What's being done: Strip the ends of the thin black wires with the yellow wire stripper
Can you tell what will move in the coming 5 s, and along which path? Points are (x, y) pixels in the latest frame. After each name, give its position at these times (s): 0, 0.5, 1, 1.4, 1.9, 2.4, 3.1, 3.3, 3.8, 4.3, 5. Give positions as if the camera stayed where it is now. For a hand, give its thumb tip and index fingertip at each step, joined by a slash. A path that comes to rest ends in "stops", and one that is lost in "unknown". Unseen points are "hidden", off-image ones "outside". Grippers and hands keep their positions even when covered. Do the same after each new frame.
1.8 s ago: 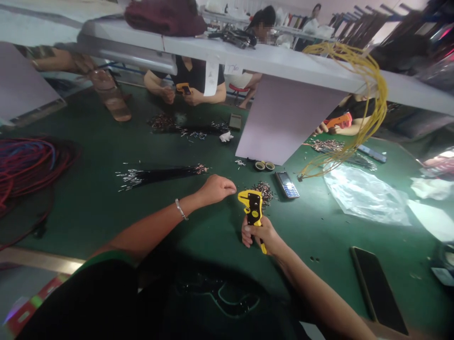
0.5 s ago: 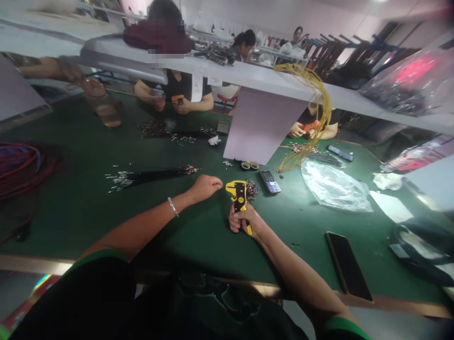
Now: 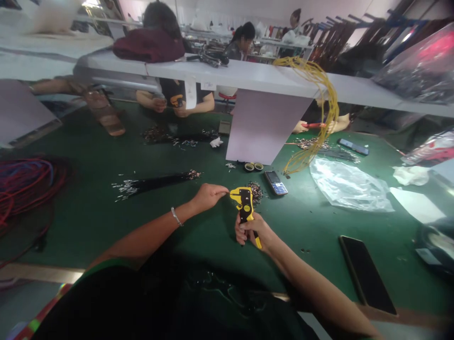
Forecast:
yellow and black wire stripper: (246, 209) (249, 203) (247, 199) (249, 202) (295, 187) (251, 198) (250, 206) (249, 206) stops
thin black wire: (229, 193) (230, 192) (227, 190) (226, 189) (221, 185) (223, 186) (231, 189) (231, 190) stops
left hand: (225, 192)/(230, 194) (226, 192)/(230, 194) (224, 190)/(227, 192) (224, 191)/(227, 193) (220, 186)/(222, 188) (224, 186)/(225, 188) (226, 191)/(231, 191) (226, 192)/(232, 192) (228, 193)/(234, 193) stops
right hand: (240, 227)/(240, 220) (245, 223)/(243, 217) (245, 220)/(243, 214) (249, 223)/(245, 216) (278, 207)/(276, 198) (248, 217)/(243, 205) (248, 228)/(238, 214) (247, 229)/(238, 215) (247, 228)/(239, 217) (245, 228)/(240, 219) (243, 227)/(242, 223)

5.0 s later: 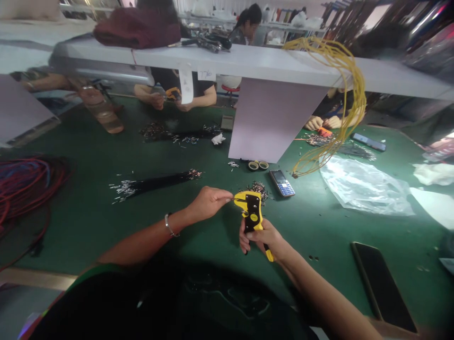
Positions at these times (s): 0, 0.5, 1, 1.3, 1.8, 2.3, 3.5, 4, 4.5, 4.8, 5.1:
yellow and black wire stripper: (254, 217) (253, 218) (254, 217) (254, 213) (253, 214) (253, 212) (255, 215) (255, 218) (273, 209) (259, 212) (257, 213)
thin black wire: (233, 197) (233, 197) (233, 196) (231, 195) (231, 194) (228, 194) (230, 190) (229, 188) (232, 192) (225, 189) (228, 192)
left hand: (230, 198)/(237, 200) (229, 197)/(234, 200) (229, 197)/(233, 199) (228, 195)/(232, 197) (228, 196)/(231, 199) (227, 194)/(229, 198) (226, 183)/(231, 183) (229, 190)/(232, 194) (233, 196)/(233, 202) (231, 194)/(231, 197) (231, 197)/(230, 201)
right hand: (248, 237)/(246, 232) (245, 237)/(247, 232) (246, 237)/(247, 231) (247, 234)/(247, 227) (249, 234)/(248, 227) (251, 234)/(249, 226) (248, 237)/(248, 231) (247, 238)/(247, 231) (260, 228)/(259, 221) (252, 233)/(247, 221) (249, 232)/(245, 219)

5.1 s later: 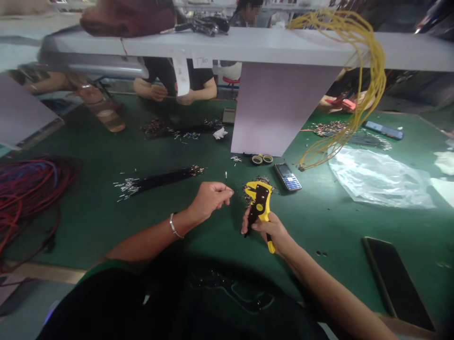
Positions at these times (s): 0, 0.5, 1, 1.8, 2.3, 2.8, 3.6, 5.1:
yellow and black wire stripper: (260, 208) (258, 213) (257, 215) (259, 217) (257, 216) (256, 216) (253, 217) (260, 209)
right hand: (253, 228)/(248, 215) (251, 235)/(244, 221) (252, 237)/(245, 225) (251, 238)/(245, 228) (250, 237)/(246, 229) (249, 237)/(248, 231) (247, 238)/(249, 233) (259, 234)/(254, 227)

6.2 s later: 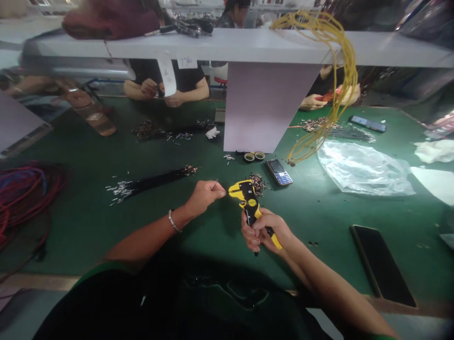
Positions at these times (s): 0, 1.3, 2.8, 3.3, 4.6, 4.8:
yellow and black wire stripper: (252, 204) (283, 188) (253, 206) (254, 208) stops
thin black wire: (219, 190) (219, 187) (230, 191) stops
right hand: (256, 226)/(248, 217) (278, 212)/(269, 203) (256, 233)/(243, 219) (252, 231)/(244, 222) (246, 233)/(247, 227) (245, 232)/(246, 225)

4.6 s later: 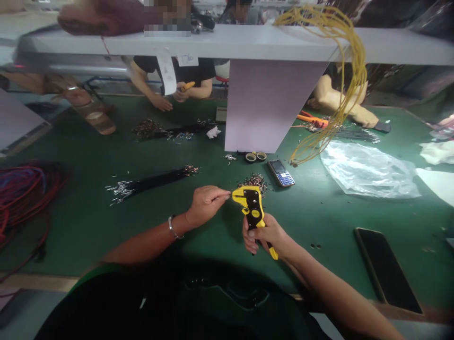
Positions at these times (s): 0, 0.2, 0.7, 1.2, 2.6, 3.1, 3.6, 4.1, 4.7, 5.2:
yellow and black wire stripper: (255, 213) (254, 213) (252, 212) (252, 208) (259, 205) (259, 204) (258, 202) (265, 199) (267, 198) (269, 199)
thin black wire: (231, 194) (230, 193) (229, 193) (228, 192) (227, 193) (226, 194) (225, 192) (220, 188) (235, 207) (240, 213)
left hand: (229, 195)/(230, 196) (229, 194)/(229, 196) (228, 193)/(228, 196) (227, 192)/(226, 196) (225, 194)/(225, 197) (225, 194)/(225, 197) (222, 190)/(221, 193) (222, 188)/(218, 190) (233, 206)/(234, 213) (237, 214)/(237, 221)
right hand: (247, 236)/(248, 229) (246, 235)/(247, 228) (247, 234)/(247, 227) (251, 231)/(249, 223) (264, 228)/(256, 220) (266, 226)/(257, 219) (271, 223)/(261, 214) (266, 223)/(257, 209) (256, 218)/(253, 203) (257, 218)/(255, 206)

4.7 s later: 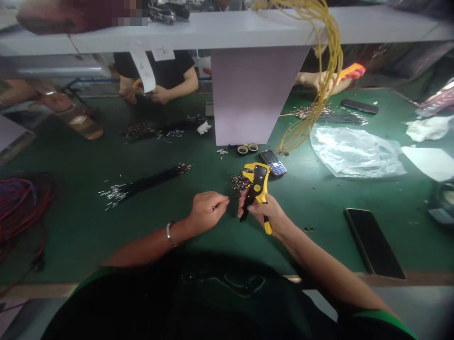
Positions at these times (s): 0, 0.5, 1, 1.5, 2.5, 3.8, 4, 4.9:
yellow and black wire stripper: (258, 189) (260, 189) (261, 191) (262, 192) (256, 195) (251, 205) stops
thin black wire: (228, 200) (233, 205) (238, 208) (237, 202) (231, 199) (226, 190) stops
left hand: (226, 199)/(227, 206) (231, 207)/(231, 214) (234, 209)/(236, 214) (235, 207)/(237, 204) (228, 202)/(229, 203) (222, 192)/(222, 191) stops
right hand: (248, 209)/(245, 195) (249, 209)/(247, 198) (248, 209)/(248, 200) (247, 208)/(247, 203) (246, 217)/(244, 206) (250, 232)/(242, 224) (250, 232)/(243, 224) (247, 230)/(244, 225)

